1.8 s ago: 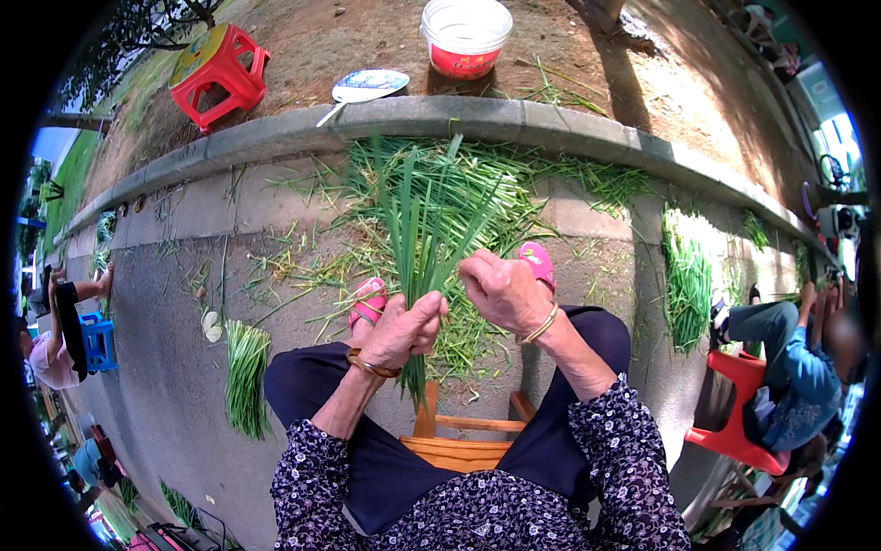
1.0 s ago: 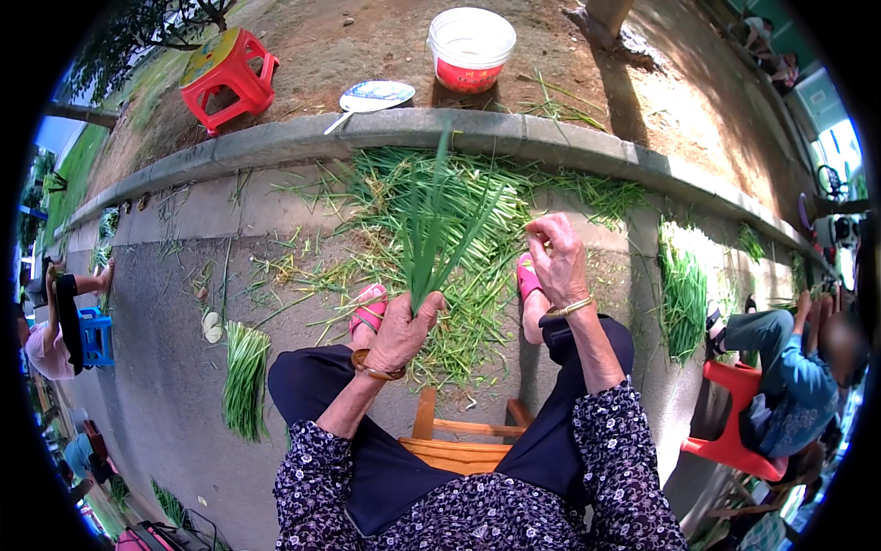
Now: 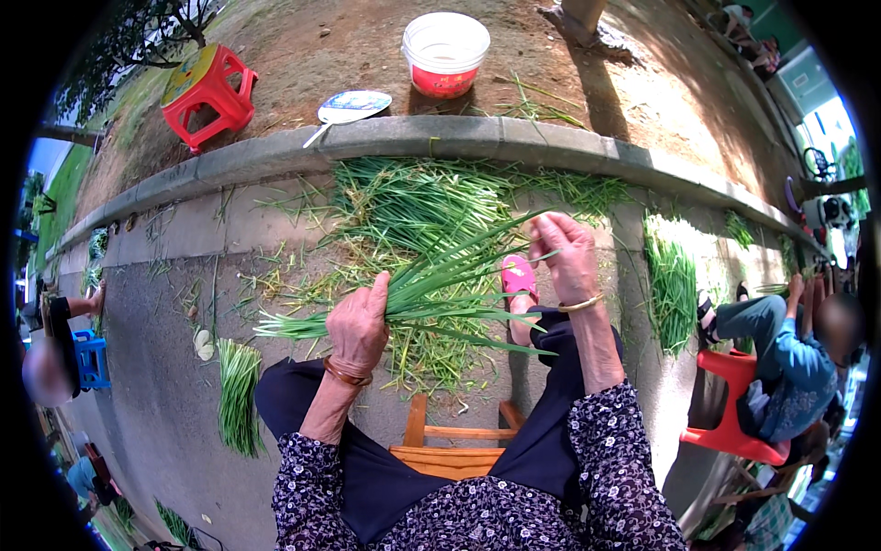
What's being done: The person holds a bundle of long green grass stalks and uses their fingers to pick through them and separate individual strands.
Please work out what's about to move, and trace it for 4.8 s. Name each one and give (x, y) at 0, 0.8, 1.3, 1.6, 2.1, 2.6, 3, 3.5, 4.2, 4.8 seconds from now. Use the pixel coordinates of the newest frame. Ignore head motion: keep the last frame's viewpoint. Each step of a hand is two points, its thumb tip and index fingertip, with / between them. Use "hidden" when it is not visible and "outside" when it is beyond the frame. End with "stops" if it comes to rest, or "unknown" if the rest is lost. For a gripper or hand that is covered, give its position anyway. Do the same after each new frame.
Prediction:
bundle of long green stalks: (410, 298) (419, 307) (416, 309) (415, 311) (416, 311) (432, 313) (419, 315) (409, 312) (394, 298) (387, 292)
left hand: (377, 303)/(387, 269) (386, 302)/(401, 268) (387, 307)/(405, 273) (388, 309)/(405, 274) (388, 307)/(405, 274) (406, 310)/(424, 277) (392, 311)/(409, 280) (380, 305)/(394, 272) (365, 296)/(374, 259) (357, 298)/(365, 255)
right hand: (544, 219)/(533, 221) (508, 257)/(497, 247) (500, 263)/(490, 254) (499, 257)/(489, 252) (498, 260)/(493, 259) (505, 243)/(506, 238) (533, 219)/(529, 229) (551, 213)/(544, 204) (535, 249)/(523, 252) (520, 254)/(507, 257)

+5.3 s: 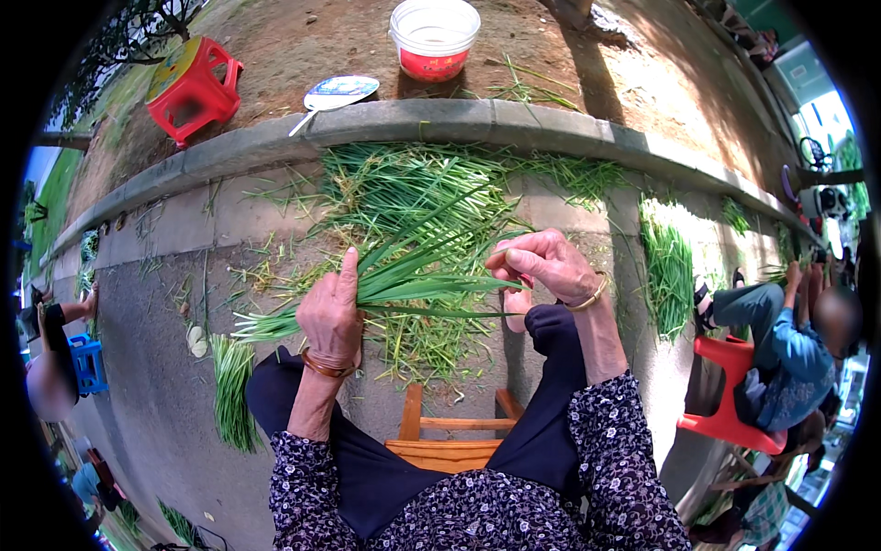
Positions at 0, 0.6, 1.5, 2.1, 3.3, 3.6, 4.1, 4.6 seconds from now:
bundle of long green stalks: (377, 285) (381, 285) (382, 285) (388, 286) (401, 275) (389, 271) (398, 275) (410, 271)
left hand: (344, 289)/(353, 245) (348, 287)/(359, 245) (354, 285)/(367, 250) (359, 288)/(373, 256) (395, 285)/(424, 324) (389, 280)/(418, 317) (404, 283)/(427, 321) (418, 285)/(439, 324)
right hand: (508, 258)/(492, 262) (500, 282)/(487, 273) (490, 274)/(480, 270) (491, 264)/(484, 260) (536, 213)/(532, 206) (514, 224)/(515, 221) (492, 248)/(477, 244) (431, 250)/(421, 234)

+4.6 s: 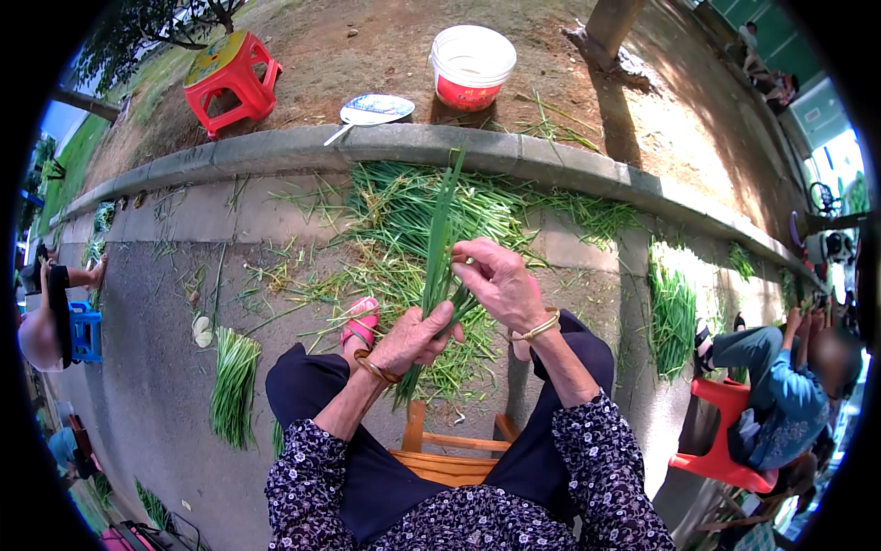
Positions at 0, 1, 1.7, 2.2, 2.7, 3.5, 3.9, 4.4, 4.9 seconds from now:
bundle of long green stalks: (439, 287) (443, 274) (412, 277) (424, 289) (433, 291) (444, 296) (444, 298) (439, 301) (444, 307)
left hand: (445, 301)/(459, 340) (452, 289)/(458, 320) (418, 290)/(438, 312) (434, 306)/(446, 333) (440, 307)/(448, 333) (452, 313)/(450, 339) (448, 314)/(449, 340) (443, 318)/(448, 343) (447, 328)/(449, 351)
right hand: (461, 270)/(453, 254) (476, 255)/(475, 252) (505, 255)/(499, 253) (552, 218)/(543, 221) (548, 236)/(534, 236) (468, 280)/(468, 266) (486, 266)/(489, 266) (511, 250)/(509, 244) (534, 236)/(524, 224)

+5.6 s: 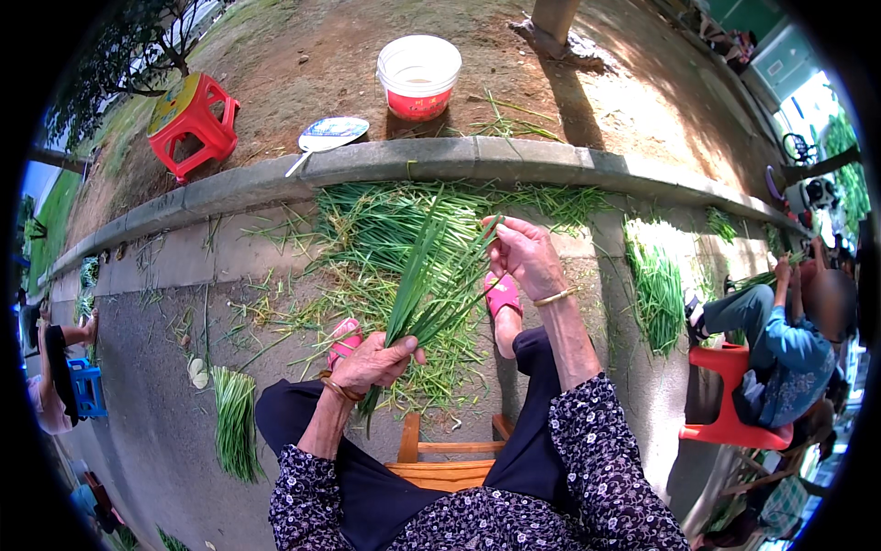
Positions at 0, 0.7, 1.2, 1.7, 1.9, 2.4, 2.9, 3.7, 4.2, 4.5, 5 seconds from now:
bundle of long green stalks: (409, 320) (411, 324) (411, 322) (412, 323) (413, 322) (420, 314) (371, 299) (373, 300) (365, 302) stops
left hand: (414, 339)/(421, 361) (411, 341)/(421, 369) (409, 341)/(421, 368) (410, 340)/(418, 367) (412, 338)/(420, 365) (427, 331)/(436, 357) (372, 308)/(394, 336) (378, 309)/(399, 337) (354, 310)/(375, 341) (357, 315)/(375, 352) (357, 314)/(375, 350)
right hand: (500, 227)/(484, 224) (500, 229)/(487, 228) (499, 228)/(488, 227) (499, 227)/(488, 226) (500, 226)/(490, 224) (533, 213)/(528, 208) (496, 228)/(489, 238) (464, 258)/(455, 261) (428, 283)/(410, 266) (412, 300)/(390, 281) (410, 299)/(400, 305)

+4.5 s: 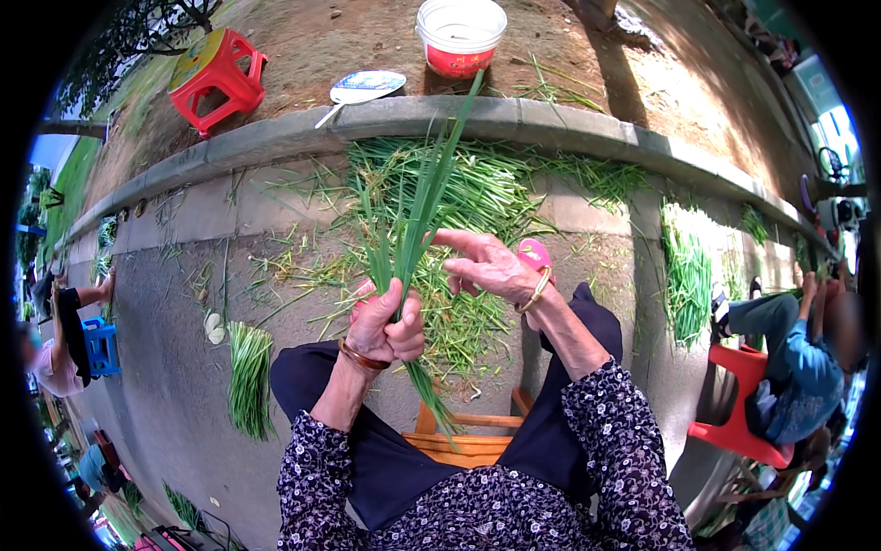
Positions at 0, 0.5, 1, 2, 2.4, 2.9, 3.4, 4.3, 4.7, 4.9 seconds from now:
bundle of long green stalks: (403, 264) (401, 268) (402, 268) (413, 268) (393, 263) (378, 290) (399, 255) (432, 252) stops
left hand: (388, 278)/(406, 320) (389, 276)/(407, 318) (389, 275)/(405, 318) (406, 270)/(422, 310) (393, 255)/(412, 282) (323, 234)/(339, 241) (409, 247)/(426, 270) (417, 264)/(420, 245) (398, 258)/(411, 225) (394, 257)/(408, 223)
right hand: (449, 264)/(426, 242) (449, 264)/(436, 269) (476, 223)/(465, 213) (465, 249)/(458, 247) (496, 219)/(492, 227) (492, 226)/(487, 228) (488, 230)/(479, 247) (480, 245)/(472, 248) (497, 250)/(477, 238) (505, 235)/(492, 229)

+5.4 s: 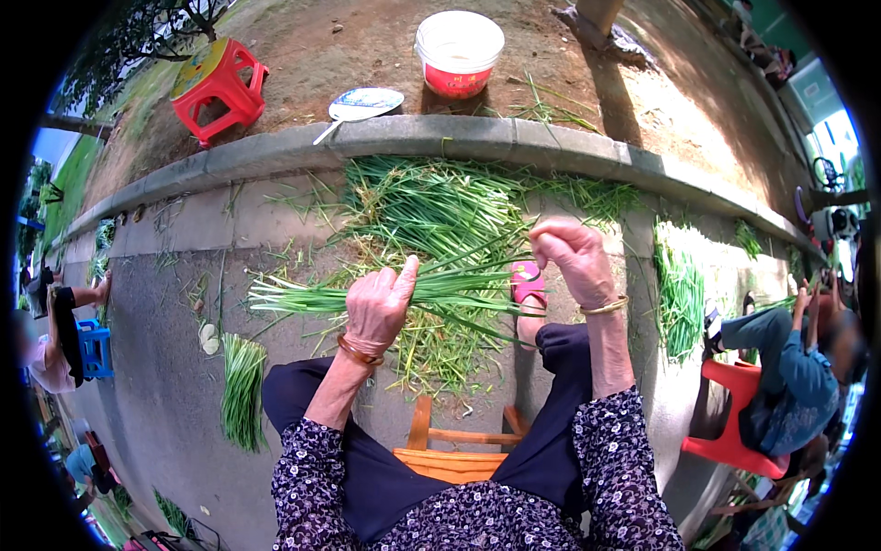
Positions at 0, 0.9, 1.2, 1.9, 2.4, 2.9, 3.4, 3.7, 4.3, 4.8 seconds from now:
bundle of long green stalks: (420, 291) (425, 292) (423, 293) (440, 286) (420, 276) (420, 276) (429, 291) (434, 300) (442, 315) (422, 297)
left hand: (402, 283)/(417, 255) (405, 285)/(421, 256) (403, 286)/(419, 257) (438, 294)/(443, 281) (428, 282)/(453, 305) (421, 287)/(444, 313) (434, 305)/(451, 331) (442, 322)/(453, 346) (446, 337)/(454, 356) (428, 319)/(438, 339)
right hand: (544, 238)/(533, 234) (492, 273)/(481, 267) (493, 273)/(480, 269) (506, 255)/(506, 249) (536, 230)/(539, 232) (518, 232)/(511, 228) (532, 218)/(518, 215) (536, 217)/(521, 215) (522, 228)/(508, 215) (528, 233)/(516, 213)

